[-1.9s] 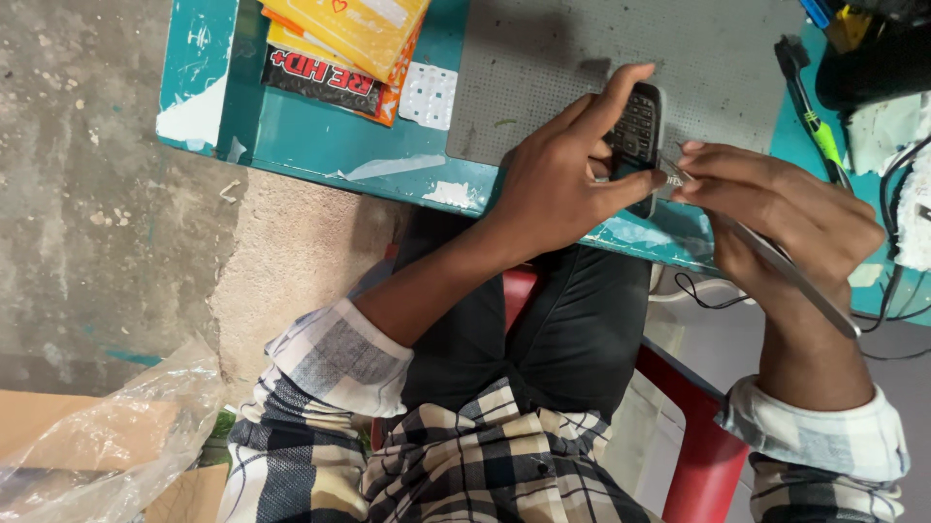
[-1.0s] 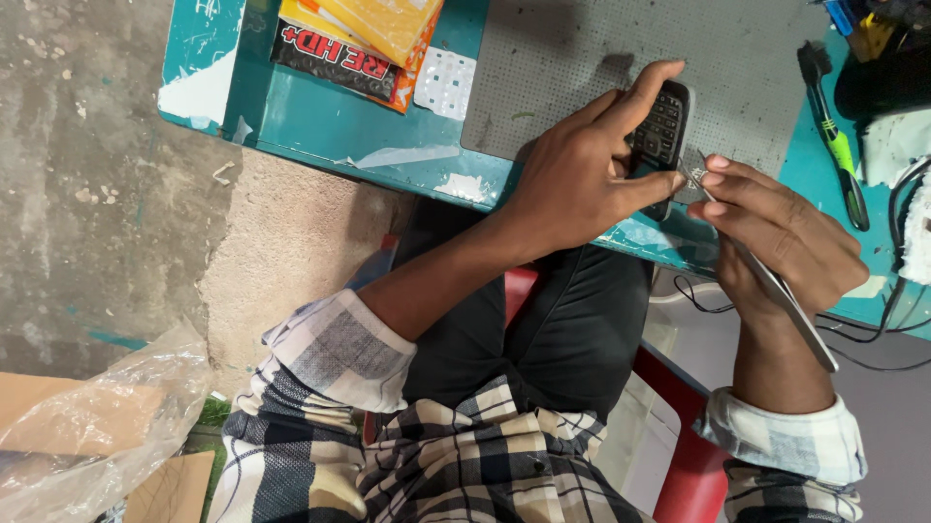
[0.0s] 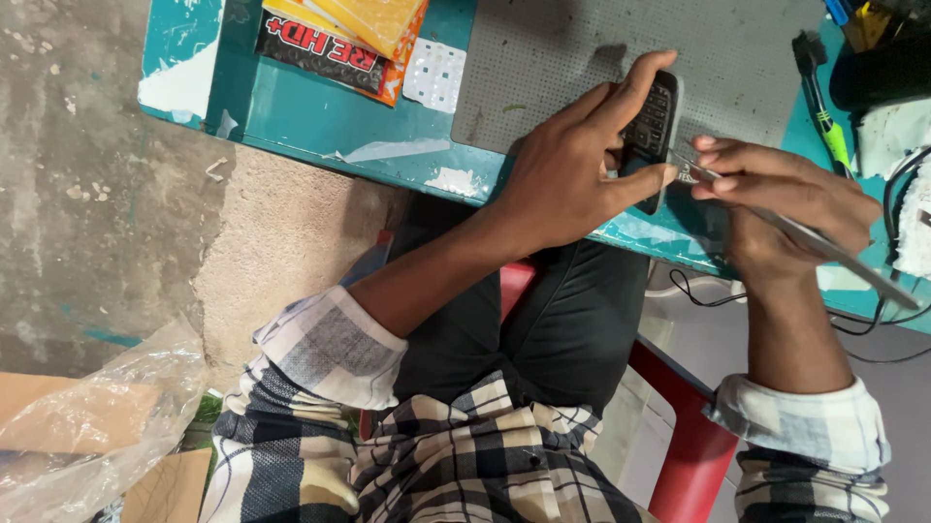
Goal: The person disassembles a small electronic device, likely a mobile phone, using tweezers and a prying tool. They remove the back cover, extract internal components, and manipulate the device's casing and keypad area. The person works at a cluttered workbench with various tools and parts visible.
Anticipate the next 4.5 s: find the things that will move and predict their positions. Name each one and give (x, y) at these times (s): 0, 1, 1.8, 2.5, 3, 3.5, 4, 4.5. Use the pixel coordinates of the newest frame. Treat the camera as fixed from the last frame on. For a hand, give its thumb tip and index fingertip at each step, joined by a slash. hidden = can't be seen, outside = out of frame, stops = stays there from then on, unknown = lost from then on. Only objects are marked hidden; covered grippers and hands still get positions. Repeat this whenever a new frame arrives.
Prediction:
black and grey keypad phone: (653, 139) (654, 137) (648, 141) (645, 142) (643, 143) (653, 155) (647, 159) (650, 172)
long metal tweezers: (796, 232) (669, 258) (781, 235) (783, 210) (782, 194) (742, 287) (720, 305) (803, 349)
left hand: (668, 178)/(663, 50) (666, 181)/(671, 49) (663, 177)/(664, 47) (660, 179)/(665, 49) (656, 181)/(660, 50) (657, 204)/(672, 72) (633, 186)/(680, 101) (620, 179)/(677, 124)
right hand: (705, 168)/(717, 176) (679, 182)/(670, 176) (693, 163)/(713, 175) (699, 166)/(718, 166) (703, 166)/(713, 164) (660, 222)/(694, 213) (662, 229)/(687, 242) (698, 263)/(753, 262)

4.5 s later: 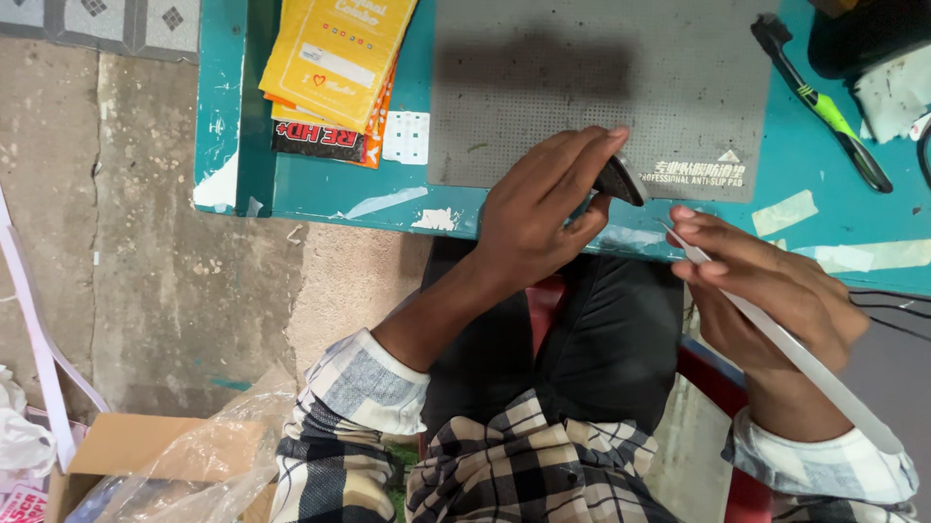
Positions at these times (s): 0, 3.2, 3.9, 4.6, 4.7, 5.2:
black and grey keypad phone: (615, 179) (533, 114) (543, 116) (547, 116) stops
long metal tweezers: (775, 334) (734, 94) stops
left hand: (597, 190)/(617, 133) (538, 125)/(534, 70) (552, 129)/(528, 72) (558, 131)/(530, 74) stops

